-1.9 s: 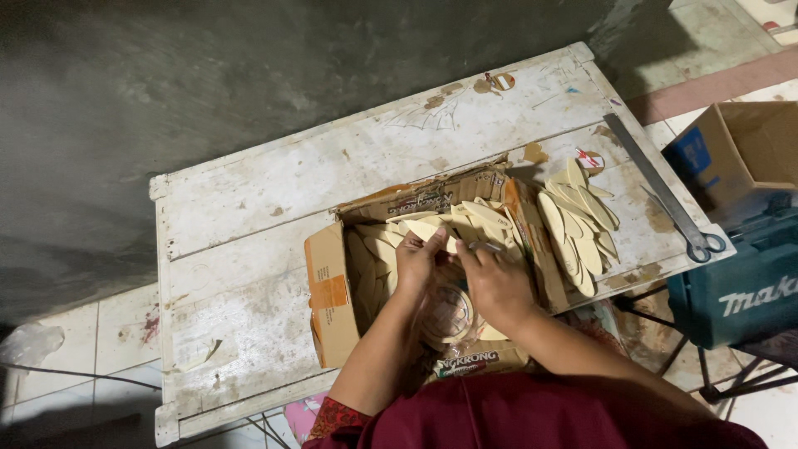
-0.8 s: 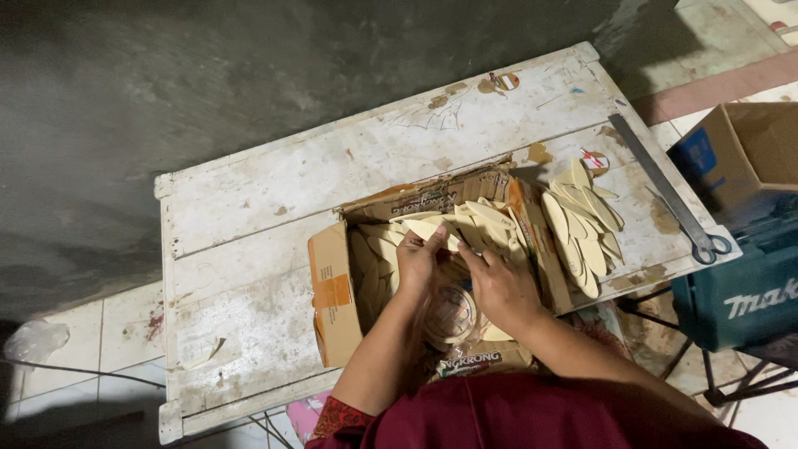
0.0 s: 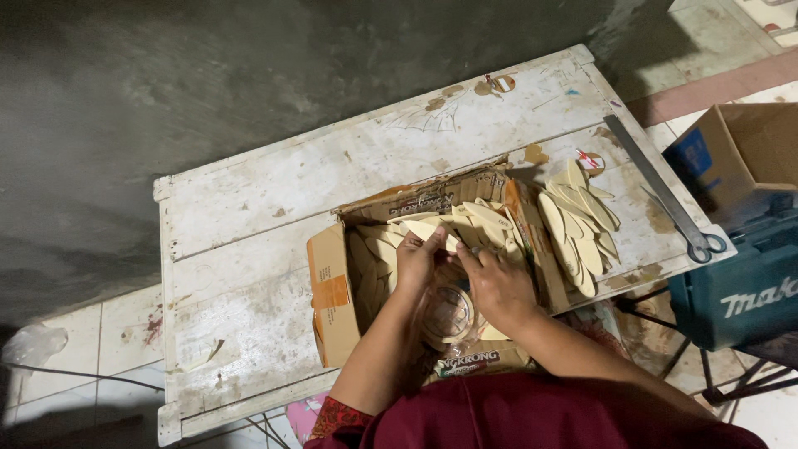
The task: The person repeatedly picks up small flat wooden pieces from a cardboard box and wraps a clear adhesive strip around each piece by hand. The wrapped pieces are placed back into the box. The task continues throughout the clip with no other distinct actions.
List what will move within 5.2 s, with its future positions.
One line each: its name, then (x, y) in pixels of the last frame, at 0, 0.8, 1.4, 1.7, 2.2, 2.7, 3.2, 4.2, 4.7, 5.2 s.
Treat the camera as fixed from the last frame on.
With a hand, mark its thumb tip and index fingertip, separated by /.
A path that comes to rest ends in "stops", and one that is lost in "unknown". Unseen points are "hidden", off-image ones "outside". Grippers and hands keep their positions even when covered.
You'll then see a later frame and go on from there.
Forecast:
leaf-shaped flat wooden piece: (434, 236) (433, 236) (435, 232) (430, 232) (436, 228) (441, 228) (442, 230) (447, 233) (464, 240) (473, 256)
roll of adhesive tape: (486, 252) (486, 253) (489, 250) hidden hidden hidden hidden (495, 237) (499, 228) (493, 231)
left hand: (441, 229)/(437, 233) (442, 231)/(437, 234) (454, 236)/(441, 233) (447, 232)/(434, 229) (451, 232)/(438, 228) (458, 237)/(445, 233) (461, 236)/(449, 233) (465, 240)/(455, 236) (479, 261)/(469, 246) (481, 279)/(479, 263)
right hand: (473, 271)/(459, 246) (473, 269)/(461, 249) (471, 265)/(461, 245) (469, 262)/(463, 236) (470, 263)/(464, 243) (464, 256)/(468, 252) (469, 259)/(470, 256) (474, 260)/(479, 262) (484, 233)/(480, 232) (478, 251)/(487, 212)

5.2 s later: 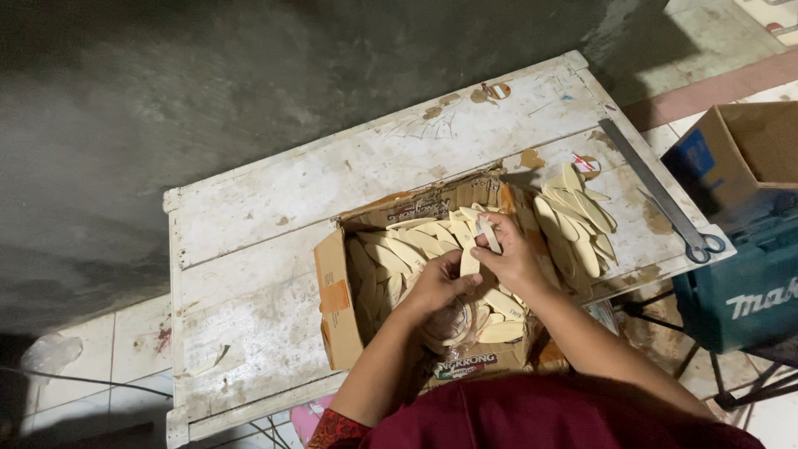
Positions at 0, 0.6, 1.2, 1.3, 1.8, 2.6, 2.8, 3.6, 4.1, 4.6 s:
leaf-shaped flat wooden piece: (470, 258) (462, 257) (442, 251) (436, 250) (438, 246) (443, 252) (446, 259) (437, 247) stops
roll of adhesive tape: (489, 233) (492, 236) (491, 237) (494, 236) (486, 244) (486, 268) (479, 278) (487, 248) stops
left hand: (478, 281)/(476, 265) (472, 262)/(467, 259) (462, 264)/(457, 264) (464, 254)/(459, 256) (471, 258)/(466, 257) (474, 270)/(472, 262) (478, 268)/(475, 264) (460, 260)/(456, 258) (465, 258)/(461, 256) (465, 255)/(461, 255)
right hand: (475, 254)/(483, 215) (476, 251)/(483, 219) (478, 247)/(485, 226) (486, 244)/(491, 225) (470, 258)/(473, 228) (477, 269)/(476, 250) (477, 288)/(469, 266) (473, 258)/(477, 231) (473, 258)/(473, 239) (478, 251)/(476, 243)

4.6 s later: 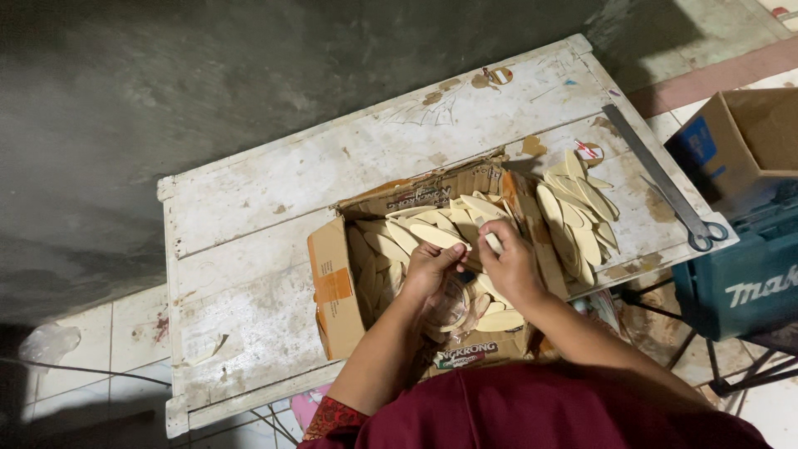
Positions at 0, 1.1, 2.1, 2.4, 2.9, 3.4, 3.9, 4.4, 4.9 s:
leaf-shaped flat wooden piece: (439, 237) (440, 238) (440, 243) (438, 244) (437, 240) (449, 243) (464, 246) (479, 253) (485, 262)
roll of adhesive tape: (491, 239) (486, 243) (484, 260) (483, 259) (484, 253) (495, 238) (489, 235) (499, 233) (508, 238)
left hand: (465, 246)/(461, 246) (466, 251)/(462, 252) (471, 253)/(465, 247) (466, 249)/(467, 245) (469, 251)/(467, 243) (442, 241)/(440, 242) (456, 255)/(459, 258) (468, 266)/(472, 272) (478, 274)/(477, 256)
right hand: (478, 242)/(476, 234) (470, 254)/(465, 243) (471, 248)/(476, 239) (475, 245)/(476, 236) (471, 248)/(475, 233) (481, 246)/(487, 230) (491, 231)/(502, 218) (511, 219)/(516, 209) (501, 234)/(512, 212)

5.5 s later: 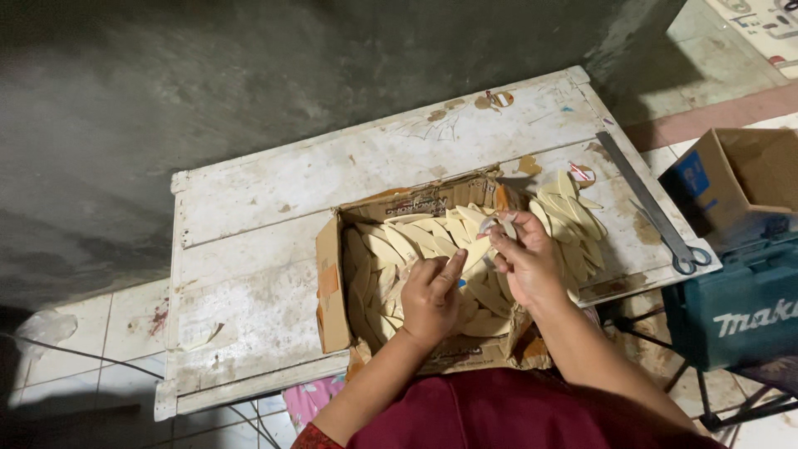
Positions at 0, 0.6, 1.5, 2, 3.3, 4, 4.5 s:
roll of adhesive tape: (496, 238) (492, 242) (488, 247) (502, 241) (473, 266) stops
left hand: (451, 270)/(462, 253) (465, 272)/(470, 260) (461, 271)/(467, 270) (467, 281)/(462, 253) (437, 258)/(440, 253) (452, 266)/(450, 269) (443, 267)/(443, 270)
right hand: (494, 232)/(505, 216) (499, 233)/(504, 221) (490, 240)/(497, 218) (497, 235)/(511, 213) (483, 257)/(466, 228) (479, 276)/(461, 243) (482, 261)/(472, 235)

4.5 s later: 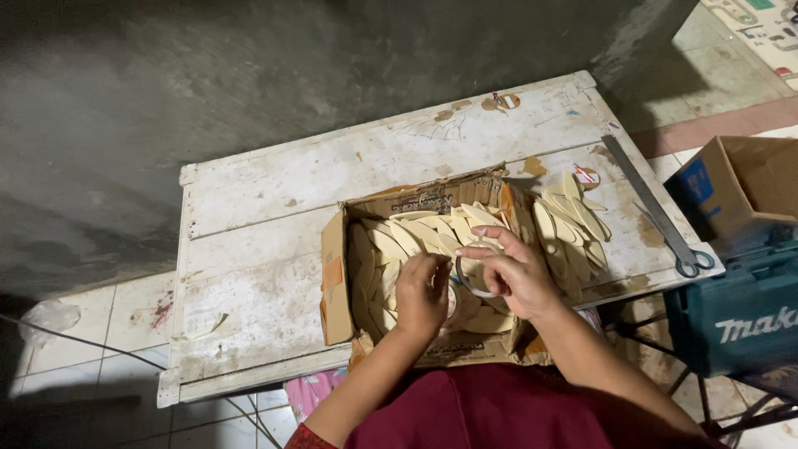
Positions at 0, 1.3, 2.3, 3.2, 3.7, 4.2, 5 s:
left hand: (447, 264)/(447, 266) (453, 257)/(454, 259) (456, 259)/(456, 260) (436, 257)/(438, 256) (429, 271)/(432, 276) (427, 268)/(426, 282) (451, 280)/(444, 284)

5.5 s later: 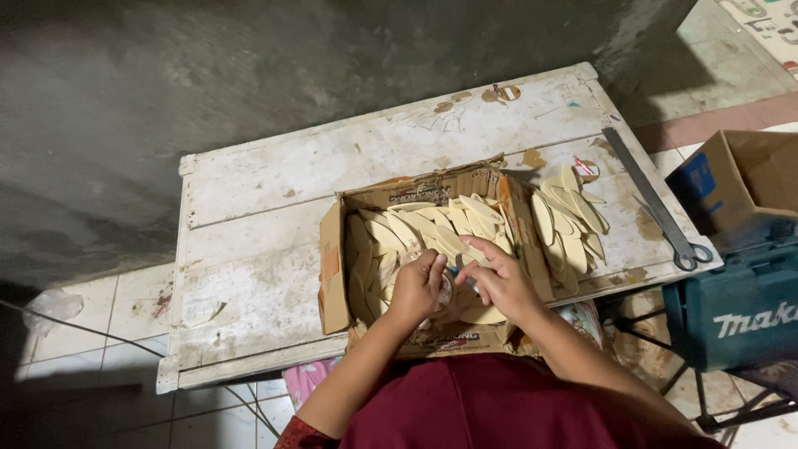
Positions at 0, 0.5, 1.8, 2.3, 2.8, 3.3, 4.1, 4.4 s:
leaf-shaped flat wooden piece: hidden hidden hidden hidden (440, 226) (441, 250) (415, 233) (438, 249)
left hand: (442, 260)/(441, 272) (458, 250)/(455, 252) (454, 212)/(452, 208) (479, 231)/(484, 207) (436, 221)/(451, 229) (461, 257)/(457, 254) (430, 232)/(425, 220) (423, 240)/(442, 256)
right hand: (473, 271)/(462, 240) (463, 278)/(453, 243) (472, 268)/(465, 257) (488, 259)/(478, 248) (481, 258)/(479, 247) (469, 268)/(465, 256) (467, 267)/(467, 270) (469, 261)/(469, 262)

